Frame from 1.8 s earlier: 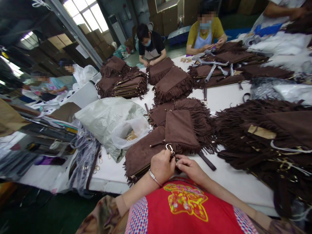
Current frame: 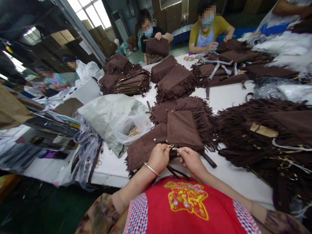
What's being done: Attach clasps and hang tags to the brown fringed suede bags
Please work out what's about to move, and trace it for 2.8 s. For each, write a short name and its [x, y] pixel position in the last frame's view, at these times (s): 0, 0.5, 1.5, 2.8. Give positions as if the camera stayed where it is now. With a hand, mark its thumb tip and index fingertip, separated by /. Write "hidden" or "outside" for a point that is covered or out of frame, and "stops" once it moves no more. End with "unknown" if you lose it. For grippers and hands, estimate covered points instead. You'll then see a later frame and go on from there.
brown fringed suede bag: [183, 129] [183, 130] [183, 130] [184, 138]
left hand: [169, 148]/[172, 151] [170, 148]/[173, 151] [169, 145]/[170, 145] [171, 164]/[170, 170]
right hand: [178, 150]/[179, 153] [178, 149]/[178, 152] [173, 146]/[172, 149] [168, 163]/[167, 165]

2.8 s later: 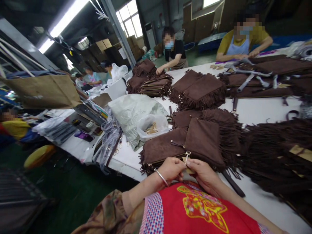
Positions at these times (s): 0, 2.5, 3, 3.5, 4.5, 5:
brown fringed suede bag: [205, 142] [215, 141] [266, 128] outside outside outside
brown fringed suede bag: hidden [242, 116] [242, 116] [242, 116] [227, 120] [199, 116]
kraft hang tag with white string: [190, 172] [194, 175] [200, 163] [275, 173] stops
left hand: [188, 164]/[186, 169] [198, 180]/[194, 193] unknown
right hand: [186, 162]/[183, 164] [205, 153]/[199, 161] [261, 126]/[250, 123] [300, 169]/outside [228, 151]/[225, 151] [204, 141]/[203, 137]

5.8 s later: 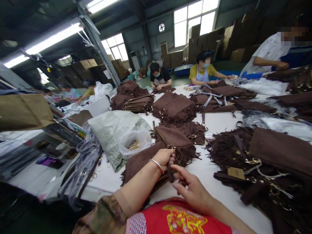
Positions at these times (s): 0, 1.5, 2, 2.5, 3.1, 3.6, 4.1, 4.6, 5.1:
brown fringed suede bag: [175, 138] [169, 142] stops
kraft hang tag with white string: hidden hidden [136, 140] [142, 125] [165, 155] hidden hidden hidden hidden

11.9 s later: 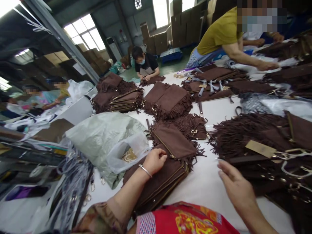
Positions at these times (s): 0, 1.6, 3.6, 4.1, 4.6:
brown fringed suede bag: [175, 140] [175, 135] [174, 152] stops
kraft hang tag with white string: hidden hidden hidden [128, 153] [130, 161]
left hand: [167, 157]/[167, 155] [173, 143]/[172, 144] unknown
right hand: [214, 171]/[212, 164] [185, 153]/[183, 143] unknown

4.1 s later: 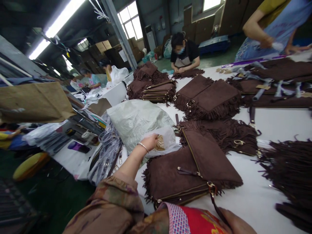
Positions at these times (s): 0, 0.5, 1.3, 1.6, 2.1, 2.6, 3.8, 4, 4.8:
brown fringed suede bag: [211, 158] [211, 158] [211, 158] [211, 158] [211, 158] [212, 155] [211, 152] stops
kraft hang tag with white string: [159, 142] [167, 151] [240, 222] [255, 225] [244, 219] hidden hidden hidden hidden
left hand: [159, 141]/[159, 142] [165, 140]/[164, 142] [239, 220]/[235, 225] [236, 203]/[232, 203] [229, 193]/[229, 200] [220, 201]/[217, 199] [216, 184]/[218, 182] [215, 182]/[216, 179] [216, 181]/[214, 182]

